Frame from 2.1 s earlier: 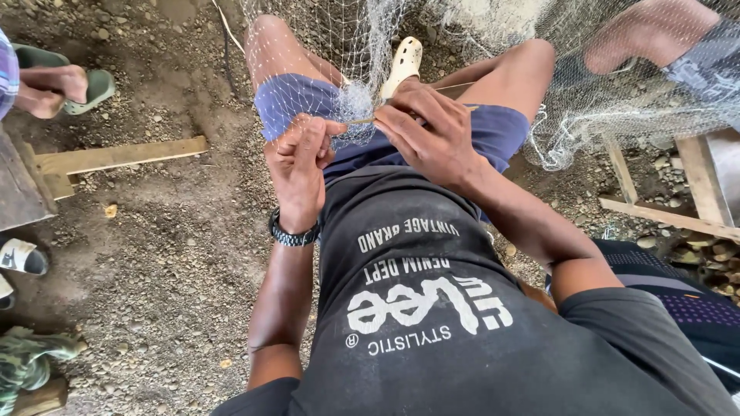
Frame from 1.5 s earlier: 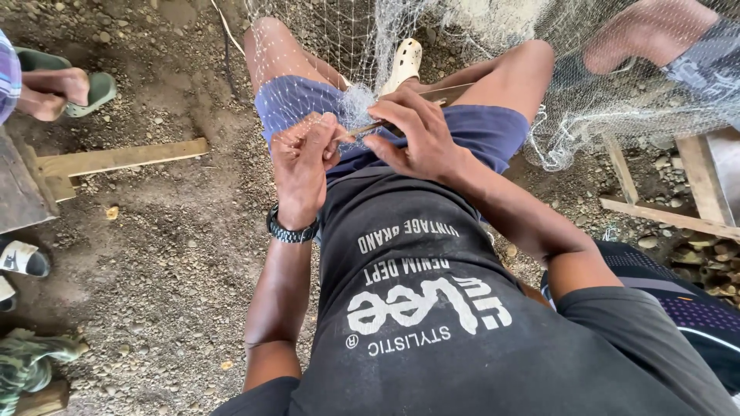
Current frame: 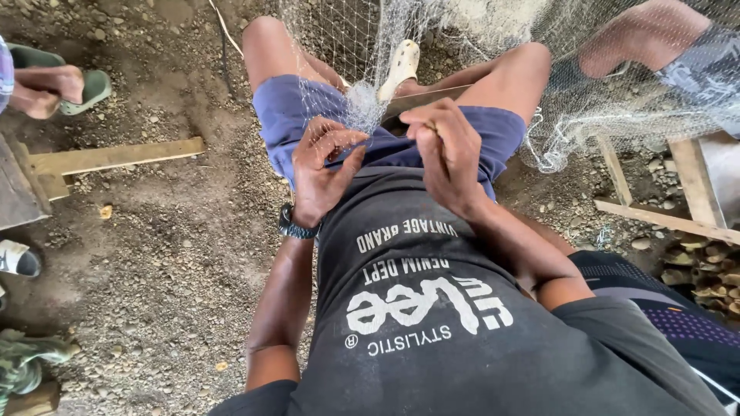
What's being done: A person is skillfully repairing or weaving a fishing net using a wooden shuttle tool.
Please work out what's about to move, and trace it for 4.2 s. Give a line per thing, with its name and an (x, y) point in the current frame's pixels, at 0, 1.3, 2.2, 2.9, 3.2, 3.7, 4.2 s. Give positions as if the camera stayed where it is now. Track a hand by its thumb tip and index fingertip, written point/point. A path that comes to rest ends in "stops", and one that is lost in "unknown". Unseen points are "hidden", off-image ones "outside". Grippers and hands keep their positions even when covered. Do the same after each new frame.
wooden netting shuttle: (430, 126) (366, 172) hidden (389, 115) (392, 125) (388, 131) (353, 98)
white mesh fishing net: (333, 69) (311, 71) (326, 48) (331, 26) (351, 23) (338, 16) (305, 17)
left hand: (361, 142)/(364, 134) (316, 139)/(316, 142) (331, 95)/(333, 64) (314, 105)/(315, 88) (307, 148)/(319, 68) (327, 62)/(344, 68) (291, 76)/(304, 84)
right hand: (431, 127)/(404, 119) (340, 180)/(346, 183) (363, 162)/(354, 145) (363, 109)/(345, 86) (354, 121)/(352, 114) (354, 126)/(347, 122) (343, 100)/(344, 93)

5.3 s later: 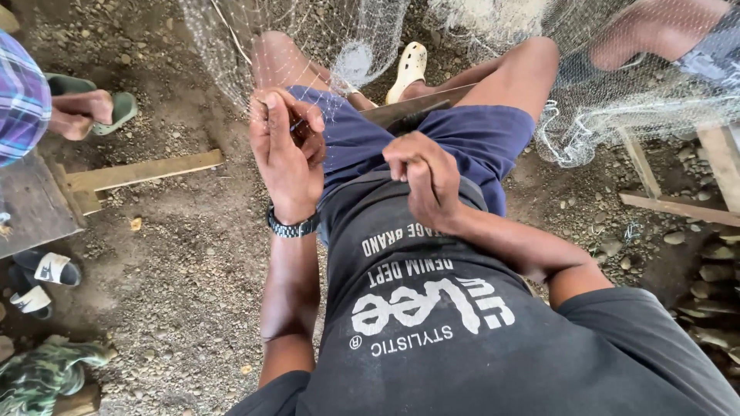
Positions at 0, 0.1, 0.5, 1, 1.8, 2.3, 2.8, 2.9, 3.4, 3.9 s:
wooden netting shuttle: hidden hidden (391, 140) (368, 186) (373, 177) (404, 135) (369, 140) (361, 146) (372, 146) (431, 211)
white mesh fishing net: (301, 49) (308, 50) (315, 60) (322, 69) (327, 84) (329, 72) (327, 74) (328, 74) (337, 73) (330, 74)
left hand: (269, 97)/(291, 107) (292, 101)/(303, 115) (322, 129)/(327, 122) (336, 165)/(332, 163) (349, 179)/(347, 177) (334, 155)/(340, 149) (337, 152)/(341, 152) (336, 152)/(341, 152) (357, 148)/(359, 144) (348, 152)/(348, 146)
right hand: (414, 151)/(385, 158) (412, 143)/(379, 139) (398, 138)/(369, 127) (374, 185)/(356, 179) (385, 168)/(370, 200) (405, 123)/(402, 119) (373, 134)/(362, 132) (371, 138)/(358, 134) (378, 168)/(361, 162) (435, 230)/(421, 231)

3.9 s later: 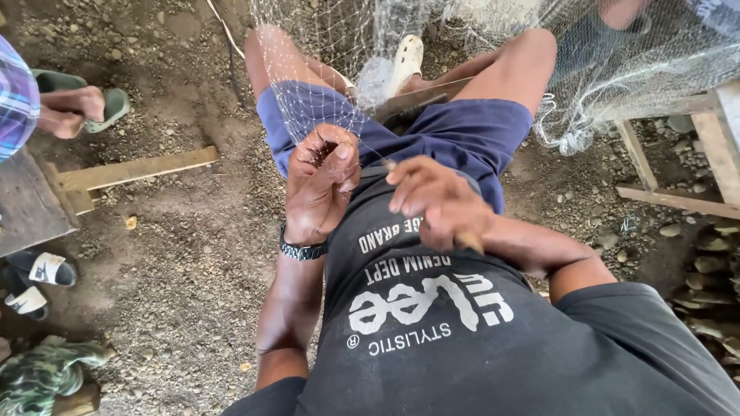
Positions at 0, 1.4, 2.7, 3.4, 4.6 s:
wooden netting shuttle: (430, 208) (343, 158) (345, 161) (348, 154) (391, 145)
white mesh fishing net: (326, 67) (314, 82) (309, 95) (298, 88) (322, 58)
left hand: (345, 147)/(345, 142) (312, 152)/(318, 151) (307, 164)/(309, 164) (297, 156)/(303, 153) (323, 127)/(334, 120)
right hand: (433, 227)/(419, 227) (338, 148)/(319, 149) (323, 178)/(324, 173) (329, 160)/(315, 157) (414, 147)/(361, 123)

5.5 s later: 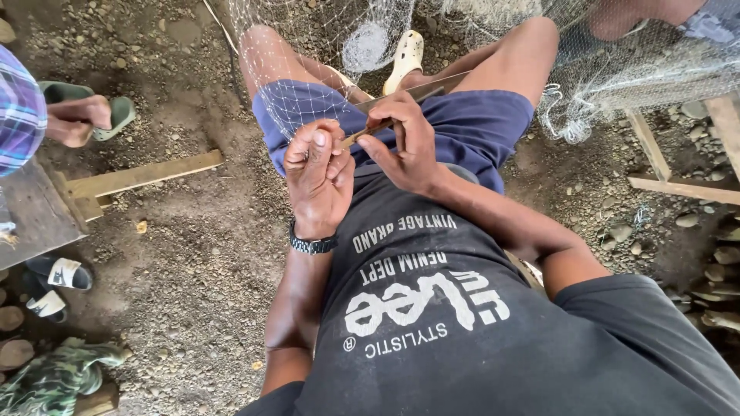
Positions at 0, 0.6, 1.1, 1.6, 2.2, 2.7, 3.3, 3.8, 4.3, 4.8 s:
wooden netting shuttle: (365, 132) (366, 125) (361, 131) (357, 144) (401, 210) (449, 204) (388, 133) (381, 144) (379, 160) (407, 188)
left hand: (322, 136)/(334, 124) (315, 137)/(327, 123) (324, 136)/(334, 123) (330, 135)/(336, 120) (317, 141)/(329, 131) (311, 147)/(327, 142) (325, 144)/(332, 134) (314, 126)/(327, 114) (340, 135)/(337, 122) (336, 161)/(337, 152)
right hand: (362, 136)/(374, 113) (363, 128)/(375, 109) (361, 132)/(371, 113) (362, 145)/(370, 125) (411, 241)/(401, 246) (449, 205)/(429, 198) (351, 142)/(343, 123) (344, 141)/(340, 136) (344, 155)/(340, 150) (417, 199)/(372, 162)

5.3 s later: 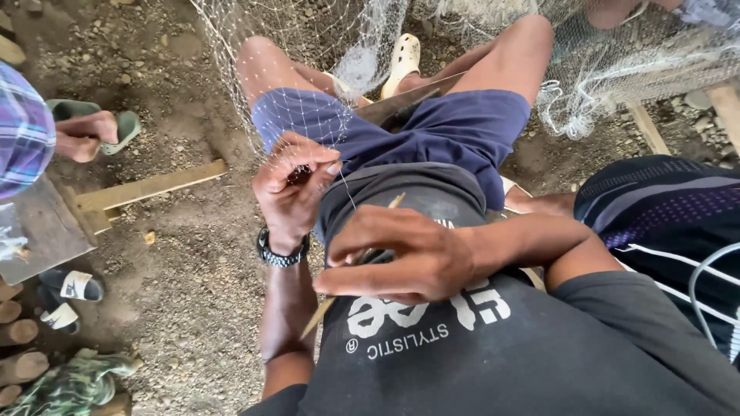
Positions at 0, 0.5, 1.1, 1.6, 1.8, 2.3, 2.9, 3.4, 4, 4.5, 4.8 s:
wooden netting shuttle: (353, 263) (386, 134) (364, 135) (363, 155) (351, 190) (408, 240) (418, 245) (409, 232) (407, 177) (394, 165) (402, 160)
white mesh fishing net: (306, 69) (306, 75) (303, 80) (311, 80) (317, 81) (307, 86) (316, 85) (316, 76) (331, 78) stops
left hand: (335, 162)/(335, 154) (318, 171)/(321, 165) (318, 173)/(319, 168) (338, 172)/(339, 170) (343, 170)/(348, 166) (330, 173)/(331, 169) (342, 179)/(344, 177) (323, 183)/(322, 180) (356, 165)/(357, 163) (361, 156)/(363, 154) (369, 161)/(367, 156)
right hand: (349, 283)/(320, 292) (397, 121)/(388, 116) (365, 126)/(363, 128) (363, 166)/(361, 142) (345, 194)/(337, 178) (419, 274)/(410, 279) (416, 268)/(392, 258) (400, 228)/(368, 222) (404, 176)/(377, 174) (382, 158)/(368, 155) (379, 169)/(377, 153)

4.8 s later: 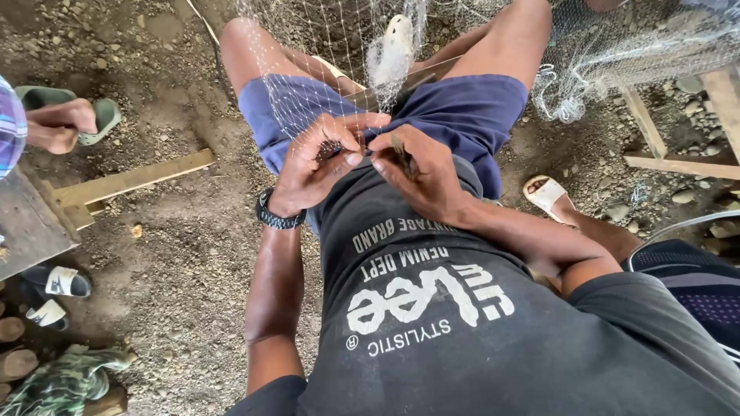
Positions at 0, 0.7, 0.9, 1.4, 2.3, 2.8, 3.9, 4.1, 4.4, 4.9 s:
wooden netting shuttle: (400, 150) (398, 145) (400, 146) (402, 154) (381, 170) (378, 173) (366, 136) (363, 149) (375, 139) (379, 137)
white mesh fishing net: (330, 64) (323, 68) (324, 67) (324, 71) (312, 80) (317, 83) (301, 73) (306, 72) stops
left hand: (366, 151)/(363, 146) (349, 144)/(353, 142) (349, 145)/(356, 142) (351, 147)/(356, 145) (336, 169)/(342, 164) (331, 164)/(340, 161) (319, 164)/(328, 164) (328, 169)/(336, 165) (328, 157)/(336, 156) (328, 158)/(335, 158)
right hand: (376, 159)/(373, 142) (374, 147)/(371, 140) (373, 143)/(371, 136) (372, 146)/(370, 143) (364, 168)/(353, 169) (367, 167)/(361, 167) (344, 125)/(340, 135) (341, 114)/(310, 131) (358, 103)/(348, 117) (361, 105)/(356, 121)

